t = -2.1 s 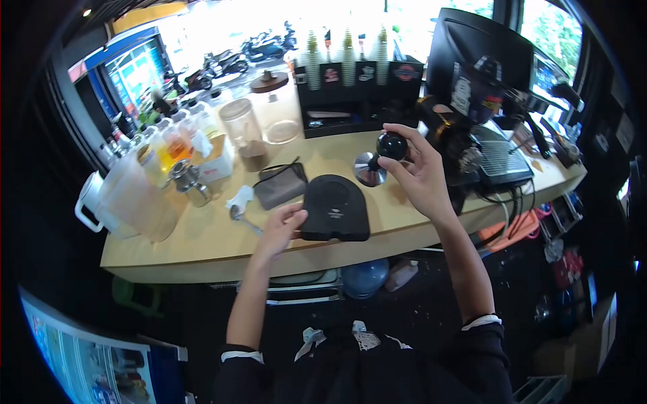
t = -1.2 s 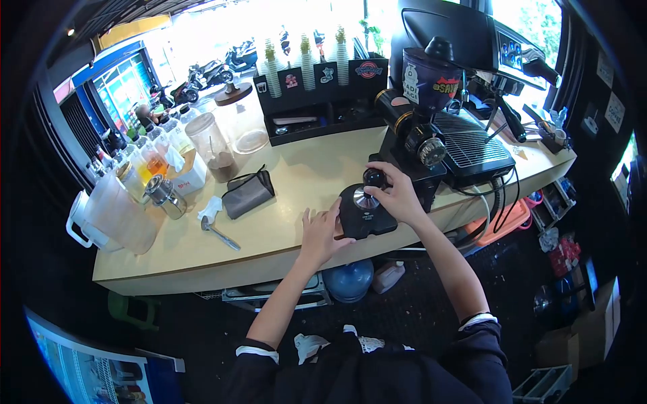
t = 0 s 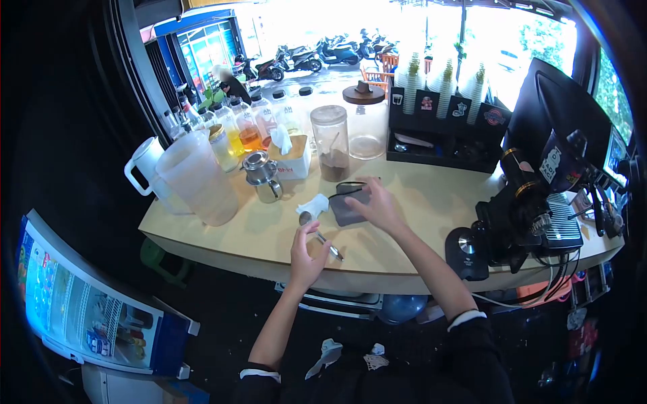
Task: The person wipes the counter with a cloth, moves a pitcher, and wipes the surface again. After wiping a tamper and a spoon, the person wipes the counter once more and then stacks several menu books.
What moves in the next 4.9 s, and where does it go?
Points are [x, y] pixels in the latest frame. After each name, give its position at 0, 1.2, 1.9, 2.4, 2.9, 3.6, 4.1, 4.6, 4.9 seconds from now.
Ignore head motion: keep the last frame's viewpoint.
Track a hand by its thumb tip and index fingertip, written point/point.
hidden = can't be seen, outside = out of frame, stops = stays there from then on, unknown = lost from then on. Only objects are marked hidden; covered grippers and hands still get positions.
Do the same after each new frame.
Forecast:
dark gray cloth: [350, 205] [387, 193] [378, 201] [378, 201] [372, 195] [284, 215] [266, 242] [233, 240] [267, 230]
long metal spoon: [322, 238] [321, 236] [367, 215] [435, 203] [437, 209] stops
crumpled white tissue: [313, 206] [313, 206] [313, 206] [309, 209] [306, 216] [207, 268] [221, 252] [208, 262] [224, 249]
left hand: [330, 241]/[319, 221] [309, 232]/[313, 220] [350, 221]/[356, 210] [339, 222]/[340, 207] [305, 216]/[302, 206] [203, 262]/[202, 261] [218, 247]/[217, 243] [202, 257]/[201, 254] [221, 243]/[221, 239]
right hand: [348, 200]/[358, 180] [370, 201]/[375, 183] [375, 219]/[371, 218] [439, 215]/[442, 205] [364, 202]/[365, 183] [273, 222]/[279, 202] [262, 265]/[256, 242] [225, 259]/[220, 241] [257, 243]/[258, 223]

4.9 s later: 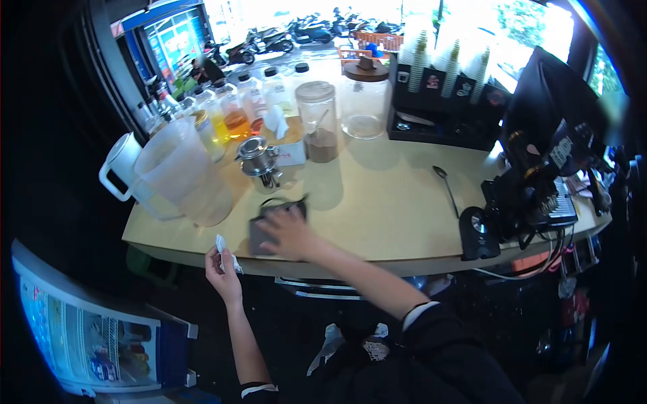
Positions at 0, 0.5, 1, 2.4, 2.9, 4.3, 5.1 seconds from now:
dark gray cloth: [277, 227] [328, 228] [377, 224] [480, 284] [527, 299] [524, 318] [518, 319]
crumpled white tissue: [225, 254] [260, 226] [251, 228] [426, 202] stops
left hand: [224, 248]/[223, 244] [261, 220]/[259, 213] [253, 222]/[251, 217] [484, 261]/[482, 241] [517, 277]/[515, 273] [538, 287]/[536, 288] [524, 296]/[523, 288]
right hand: [264, 243]/[261, 219] [306, 240]/[309, 216] [353, 228]/[368, 206] [492, 273]/[480, 265] [536, 298]/[538, 284] [549, 313]/[545, 310] [510, 324]/[526, 316]

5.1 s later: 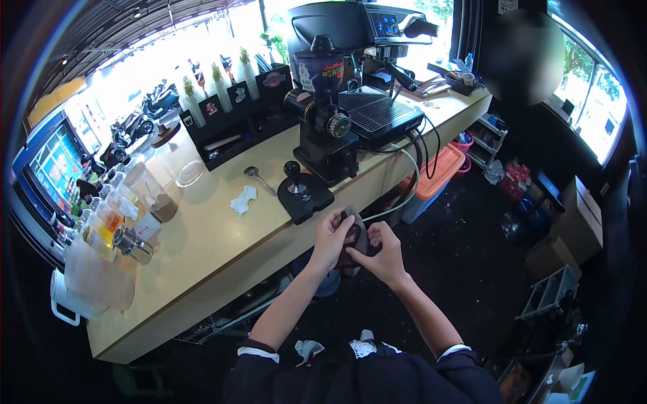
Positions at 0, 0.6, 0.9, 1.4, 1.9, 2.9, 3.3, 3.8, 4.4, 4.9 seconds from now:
dark gray cloth: [355, 237] [448, 220] [470, 213] [489, 150] [517, 137] [481, 96] [465, 96] [459, 100] stops
left hand: [351, 214]/[350, 208] [435, 220]/[432, 199] [458, 197]/[458, 190] [487, 158]/[486, 148] [505, 135]/[506, 134] [476, 91]/[473, 90] [457, 92]/[452, 87] [467, 92]/[463, 92] [482, 97]/[474, 90] [452, 82]/[452, 81]
right hand: [352, 246]/[370, 229] [456, 217]/[464, 202] [488, 195]/[490, 193] [499, 142]/[500, 142] [527, 124]/[527, 124] [486, 94]/[485, 92] [467, 90]/[465, 87] [467, 94]/[462, 93] [478, 81]/[470, 82] [466, 98]/[460, 91]

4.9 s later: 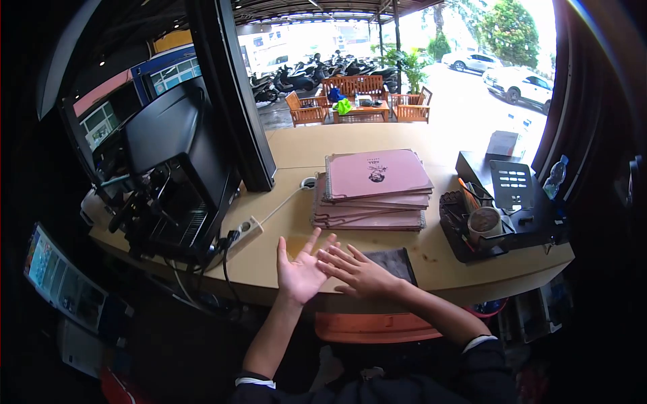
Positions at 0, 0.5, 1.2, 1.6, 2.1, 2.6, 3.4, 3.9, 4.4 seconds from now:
pink spiral menu book: [377, 173] [375, 176] [370, 152] [331, 152] [317, 167] [277, 173] [267, 170] [263, 171] [261, 171]
pink spiral menu book: hidden hidden [364, 161] [364, 161] [364, 161] [371, 170] [356, 139] [323, 127] [307, 122]
left hand: [287, 235]/[321, 229] [304, 187]/[307, 182] [315, 183]/[314, 166] [279, 165]/[275, 155] [253, 169]/[266, 169] [227, 187]/[245, 182] [224, 184]/[235, 179] [223, 185]/[235, 180] [223, 186]/[229, 180]
right hand: [339, 283]/[325, 261] [397, 176]/[425, 172] [417, 134]/[416, 138] [401, 120]/[393, 127] [372, 150]/[369, 151] [404, 184]/[426, 188] [416, 131]/[412, 123] [367, 130]/[374, 114] [350, 137]/[351, 125]

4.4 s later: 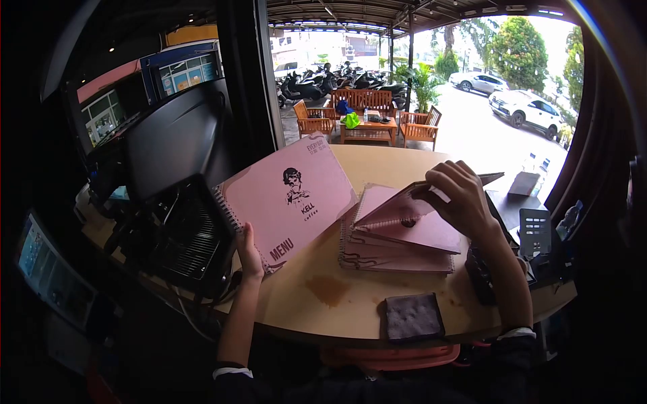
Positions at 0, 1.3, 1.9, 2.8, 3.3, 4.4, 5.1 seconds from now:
pink spiral menu book: [288, 201] [295, 211] [321, 215] stops
pink spiral menu book: [414, 196] [407, 211] [409, 212] [413, 212] [405, 210] [409, 216] [445, 175]
left hand: [246, 220]/[252, 210] [256, 227]/[261, 220] [297, 227]/[296, 224] [391, 223]/[390, 207] [359, 230]/[349, 223] [353, 231]/[351, 225] [370, 222]/[355, 197]
right hand: [421, 195]/[429, 183] [432, 227]/[428, 216] [395, 234]/[394, 222] [371, 213]/[376, 211] [364, 234]/[349, 216] [443, 223]/[460, 226] [493, 178]/[487, 180]

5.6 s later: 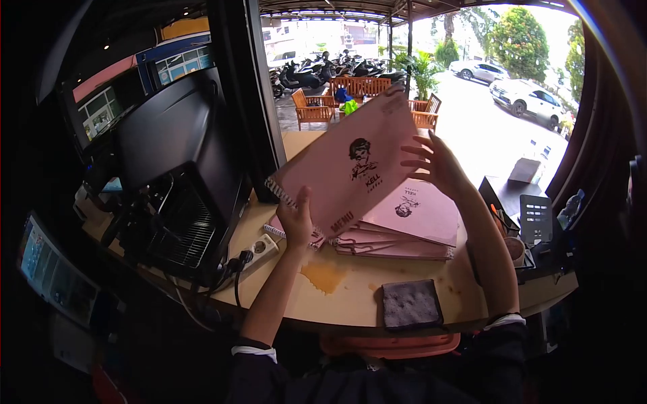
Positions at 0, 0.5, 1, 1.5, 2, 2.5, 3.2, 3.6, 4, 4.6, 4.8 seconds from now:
pink spiral menu book: [278, 226] [278, 226] [278, 226] [309, 233] [331, 215] [338, 227] [334, 158] [337, 139] [339, 155] hidden hidden
pink spiral menu book: [349, 167] [313, 207] [316, 204] [318, 202] [343, 181] [348, 194] [336, 162] [339, 142] hidden hidden hidden
pink spiral menu book: [412, 209] [412, 209] [404, 208] [410, 200] [471, 174] [421, 151] [399, 182] [407, 166] [401, 181] [398, 182] [388, 182]
left hand: [309, 188]/[306, 184] [270, 213]/[279, 212] [277, 225]/[282, 228] [293, 213]/[308, 212] [317, 191]/[325, 188] [321, 188]/[340, 188] [338, 181]/[351, 184] [361, 170]/[354, 158] [359, 172]/[346, 155] [354, 168]/[344, 154] [352, 170]/[343, 154]
right hand: [431, 130]/[412, 138] [362, 189]/[369, 176] [434, 210]/[456, 210] [451, 196]/[456, 199] [519, 177]/[526, 167] [494, 158]/[475, 161] [435, 184]/[444, 181] [446, 167]/[452, 161] [441, 171]/[452, 160] [360, 141]/[367, 113] [342, 155]/[344, 132]

